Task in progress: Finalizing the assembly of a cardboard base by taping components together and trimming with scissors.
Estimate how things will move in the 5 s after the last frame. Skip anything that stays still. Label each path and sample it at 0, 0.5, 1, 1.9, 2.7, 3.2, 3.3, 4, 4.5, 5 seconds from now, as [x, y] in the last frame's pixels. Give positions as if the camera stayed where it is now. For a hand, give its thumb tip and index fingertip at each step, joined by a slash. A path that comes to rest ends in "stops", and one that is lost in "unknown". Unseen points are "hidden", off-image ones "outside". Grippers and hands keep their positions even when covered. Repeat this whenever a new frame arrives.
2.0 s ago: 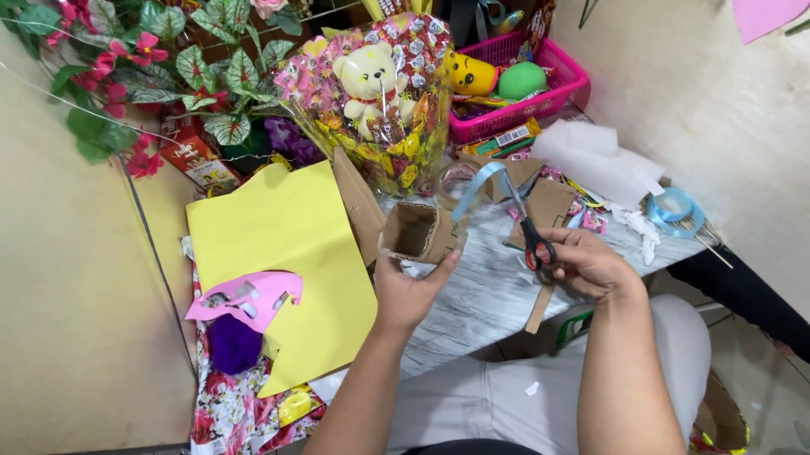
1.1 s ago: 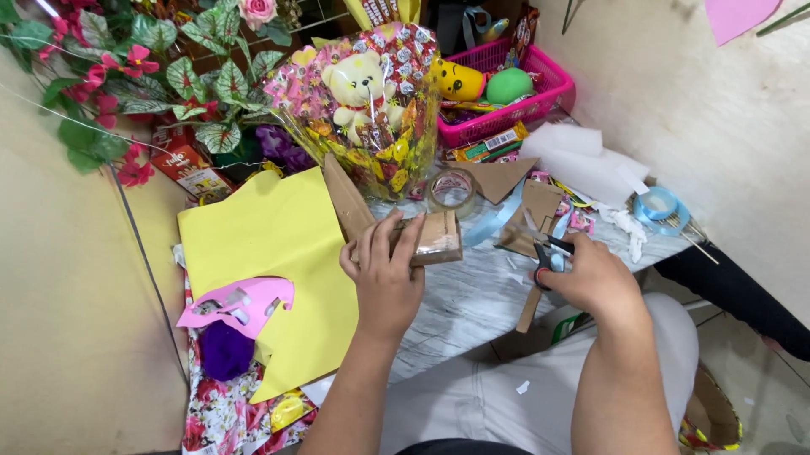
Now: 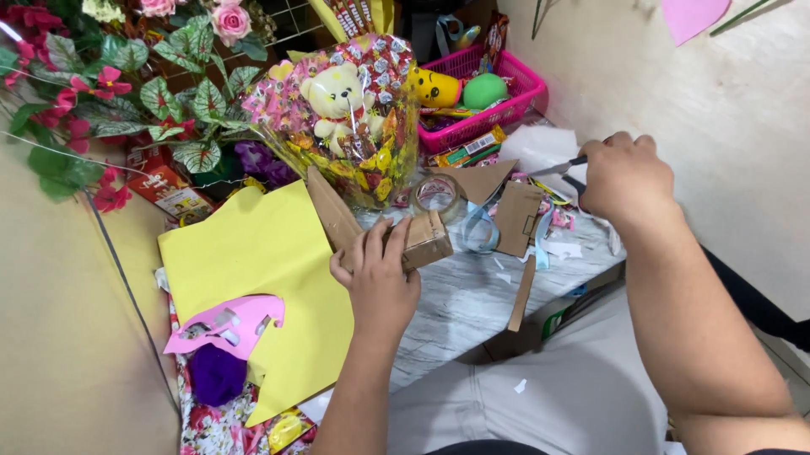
taped cardboard tube: [415, 243] [428, 241] [435, 252] [426, 265] [416, 266] [416, 266] [419, 268] [421, 267] [437, 246] [366, 234]
black-handled scissors: [566, 169] [496, 212] [523, 218] [513, 230] [504, 234] [502, 230] [502, 230] [509, 234] [533, 234] [464, 258]
left hand: [406, 274]/[407, 221] [418, 274]/[423, 220] [445, 266]/[382, 219] [428, 254]/[415, 251] [413, 248]/[403, 251] [410, 249]/[402, 255] [413, 251]/[404, 254] [406, 246]/[406, 255] [454, 269]/[448, 251] [398, 242]/[383, 239]
right hand: [594, 194]/[583, 153] [458, 246]/[476, 223] [477, 246]/[495, 232] [459, 246]/[480, 228] [454, 258]/[470, 237] [454, 250]/[467, 233] [456, 246]/[467, 235] [457, 248]/[474, 240] [483, 235]/[500, 237] [449, 295]/[445, 276]

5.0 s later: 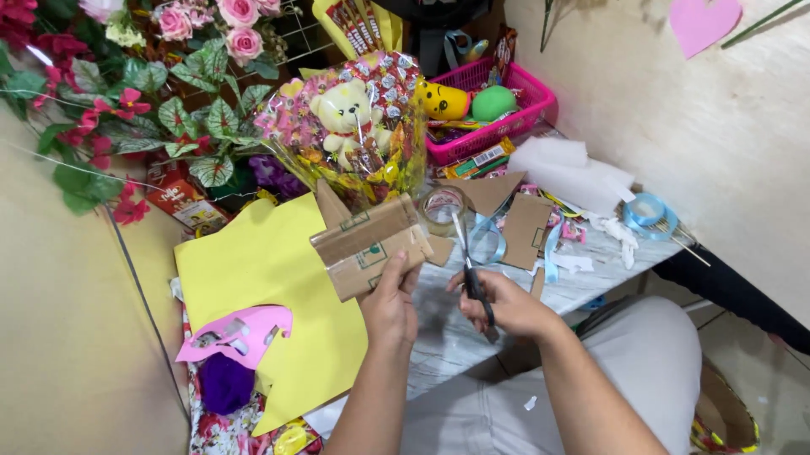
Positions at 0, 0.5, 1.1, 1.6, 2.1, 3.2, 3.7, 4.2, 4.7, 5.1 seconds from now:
taped cardboard tube: [372, 245] [376, 245] [383, 243] [387, 246] [386, 245] [395, 250] [404, 253] [407, 260] [405, 254] [410, 259]
black-handled scissors: [470, 270] [443, 289] [442, 291] [444, 293] [444, 293] [451, 293] [456, 291] stops
left hand: [403, 254]/[389, 250] [408, 248]/[392, 247] [413, 242]/[402, 245] [418, 249]/[412, 256] [417, 248]/[412, 254] [429, 261]/[424, 263] [439, 264]/[432, 263] [438, 270]/[432, 270] [438, 265]/[432, 267] [443, 269]/[440, 270]
right hand: [454, 308]/[451, 289] [434, 329]/[430, 307] [429, 329]/[434, 320] [429, 330]/[436, 319] [432, 335]/[442, 326] [436, 337]/[447, 325] [434, 339]/[448, 321] [433, 339]/[447, 315] [433, 326]/[450, 317] [432, 325]/[451, 314]

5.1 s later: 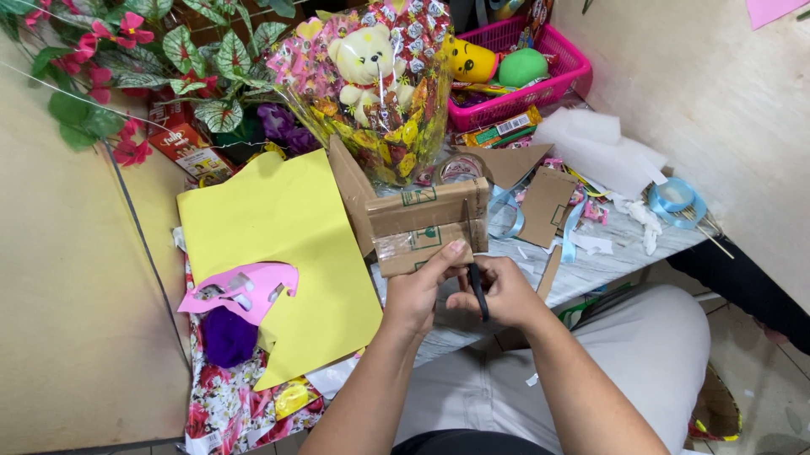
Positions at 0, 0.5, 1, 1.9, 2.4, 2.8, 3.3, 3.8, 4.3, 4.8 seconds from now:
black-handled scissors: [473, 263] [477, 262] [466, 260] [471, 259] [474, 260] [473, 258] [478, 260] [484, 261] [480, 252] [474, 244]
left hand: [461, 239]/[456, 240] [465, 242]/[461, 246] [437, 224]/[438, 238] [440, 218]/[426, 217] [444, 222]/[431, 221] [445, 223]/[437, 225] [454, 234]/[442, 233] [454, 228]/[445, 227] [446, 234]/[433, 224] [454, 237]/[433, 227]
right hand: [442, 296]/[462, 286] [440, 292]/[467, 287] [439, 295]/[462, 292] [444, 293]/[460, 282] [444, 292]/[457, 280] [443, 293]/[461, 285] [443, 296]/[463, 287] [442, 288]/[466, 272] [442, 290]/[461, 266] [448, 281]/[462, 270]

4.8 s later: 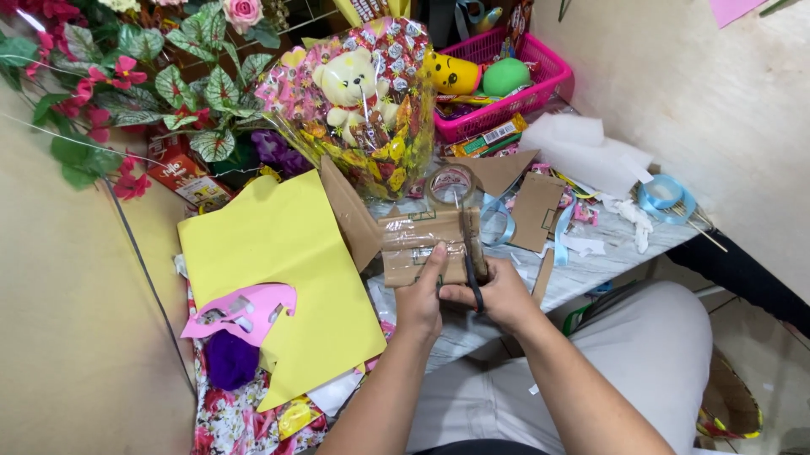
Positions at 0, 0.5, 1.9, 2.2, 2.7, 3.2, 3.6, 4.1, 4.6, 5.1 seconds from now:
taped cardboard tube: [428, 246] [431, 251] [434, 256] [429, 251] [429, 256] stops
left hand: [445, 250]/[426, 241] [451, 253]/[432, 243] [453, 257]/[437, 245] [442, 255]/[428, 241] [446, 258]/[431, 245] stops

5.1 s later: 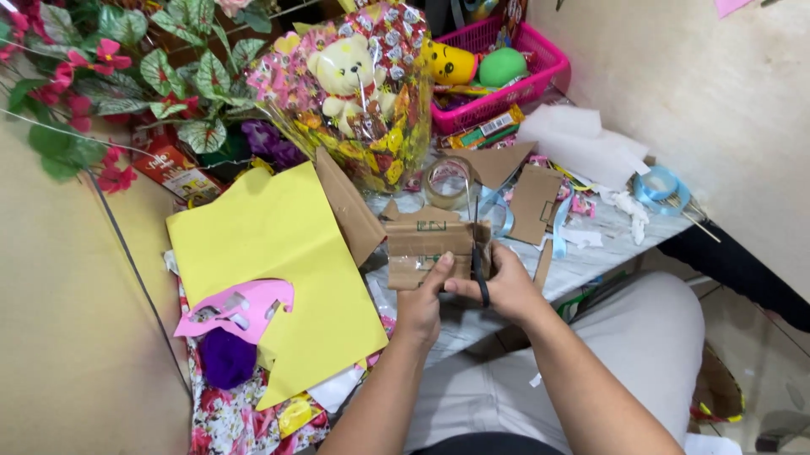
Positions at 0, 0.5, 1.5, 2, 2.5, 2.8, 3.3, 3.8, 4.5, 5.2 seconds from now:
taped cardboard tube: [432, 254] [431, 249] [430, 249] [425, 242] [426, 241] [430, 243] [431, 237] [422, 232] [422, 237] [429, 240]
left hand: [453, 253]/[439, 242] [452, 249]/[436, 235] [446, 251]/[430, 237] [448, 244]/[431, 233] [445, 244]/[428, 235] [451, 244]/[431, 231] [451, 238]/[427, 226] [447, 239]/[418, 226] [448, 242]/[416, 232] [455, 242]/[425, 234]
right hand: [435, 279]/[464, 259] [435, 284]/[453, 264] [443, 274]/[472, 280] [429, 278]/[452, 265] [446, 274]/[470, 279] [448, 271]/[470, 278] [454, 268]/[468, 270] [445, 267]/[449, 257] [455, 267]/[465, 278] [452, 266]/[464, 276]

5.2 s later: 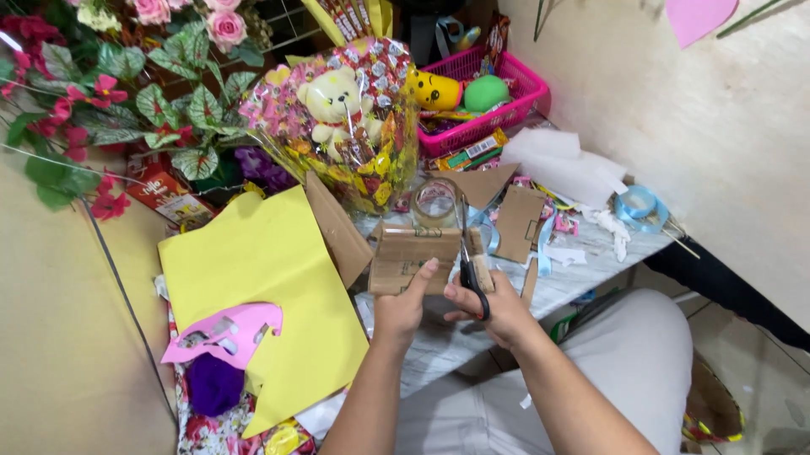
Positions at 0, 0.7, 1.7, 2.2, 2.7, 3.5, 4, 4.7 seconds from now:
taped cardboard tube: [415, 259] [418, 262] [418, 269] [404, 268] [410, 271] [444, 285] [450, 290] [444, 297]
black-handled scissors: [464, 259] [467, 261] [495, 240] [478, 271] [455, 263] [446, 250] stops
narrow taped cardboard offcut: [480, 259] [482, 261] [511, 233] stops
left hand: [440, 260]/[412, 253] [438, 265]/[418, 251] [440, 274]/[414, 257] [424, 273]/[398, 256] [427, 287]/[409, 263] [467, 313]/[405, 255] [455, 314]/[431, 258] [452, 299]/[433, 272]
right hand: [438, 285]/[451, 293] [437, 290]/[454, 293] [463, 267]/[475, 263] [488, 290]/[496, 275] [467, 305]/[476, 263] [436, 330]/[438, 246] [443, 323]/[438, 260] [441, 318]/[436, 272]

